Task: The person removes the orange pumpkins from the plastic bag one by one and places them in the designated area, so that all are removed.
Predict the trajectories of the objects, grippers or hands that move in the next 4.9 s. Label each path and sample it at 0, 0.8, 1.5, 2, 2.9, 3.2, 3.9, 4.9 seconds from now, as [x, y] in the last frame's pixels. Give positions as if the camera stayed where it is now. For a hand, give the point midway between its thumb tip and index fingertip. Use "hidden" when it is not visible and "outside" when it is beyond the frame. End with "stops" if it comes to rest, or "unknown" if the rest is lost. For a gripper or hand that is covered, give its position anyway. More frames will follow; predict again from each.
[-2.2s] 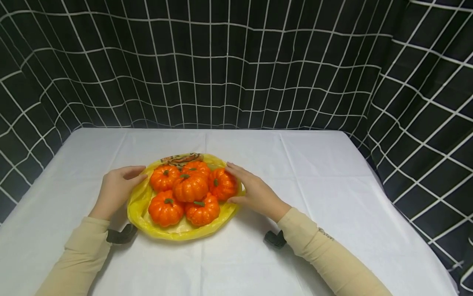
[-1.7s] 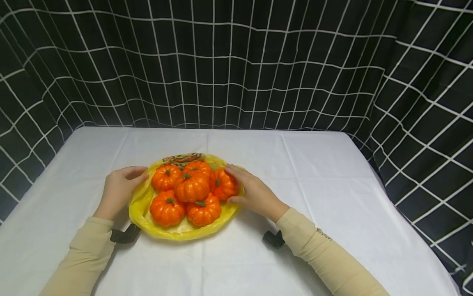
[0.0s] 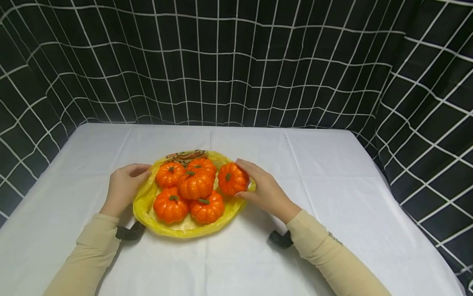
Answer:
small orange pumpkin: [234, 179] [244, 172] [262, 163] [271, 158] [275, 159] [276, 160] [275, 163] [278, 164]
right hand: [246, 175] [257, 169] [273, 161] [282, 157] [287, 155] [288, 156] [287, 159] [289, 161]

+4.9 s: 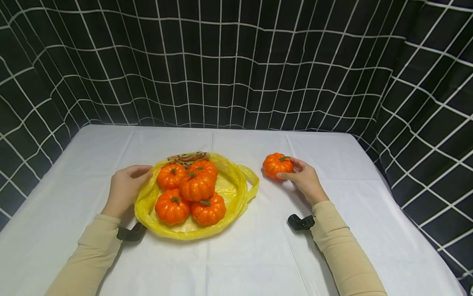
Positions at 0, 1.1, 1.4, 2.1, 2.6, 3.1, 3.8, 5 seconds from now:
small orange pumpkin: [197, 186] [197, 186] [197, 186] [197, 186] [197, 186] [197, 185] [198, 185] [231, 176]
right hand: [290, 164] [256, 161] [243, 165] [222, 172] [215, 175] [214, 176] [215, 175] [245, 170]

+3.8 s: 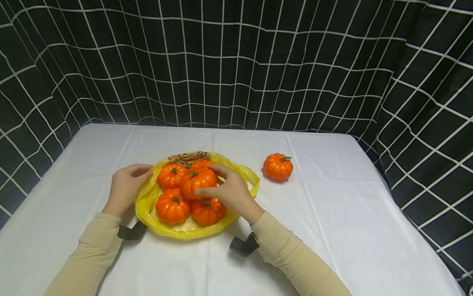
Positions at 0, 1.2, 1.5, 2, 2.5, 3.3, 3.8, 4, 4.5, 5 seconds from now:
small orange pumpkin: [199, 184] [231, 176] [242, 174] [261, 174] [289, 171] [317, 167] [322, 166] [321, 166] [317, 167] [316, 167]
right hand: [216, 175] [246, 170] [256, 169] [275, 169] [299, 165] [327, 162] [331, 160] [330, 160] [326, 161] [325, 161]

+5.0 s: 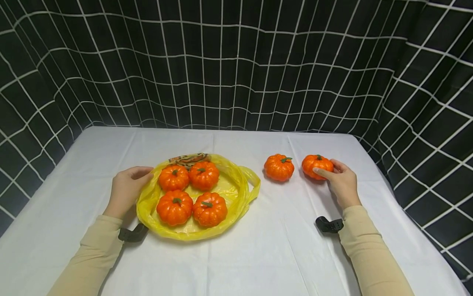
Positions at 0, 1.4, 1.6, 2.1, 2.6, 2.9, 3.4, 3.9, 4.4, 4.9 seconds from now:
right hand: [326, 162] [325, 166] [325, 166] [319, 167] [284, 179] [267, 183] [244, 189] [228, 194] [224, 198] [223, 199]

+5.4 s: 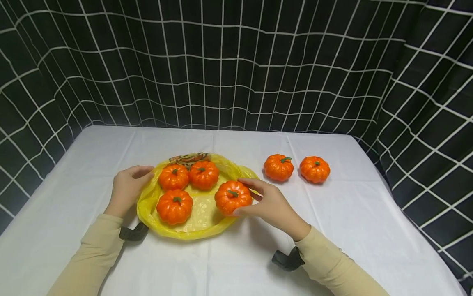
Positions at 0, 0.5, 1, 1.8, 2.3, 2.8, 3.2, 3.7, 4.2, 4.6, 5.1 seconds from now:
small orange pumpkin: [233, 199] [274, 194] [306, 195] [342, 192] [348, 183] [350, 176] [352, 171] stops
right hand: [246, 190] [285, 186] [314, 186] [346, 182] [352, 175] unknown

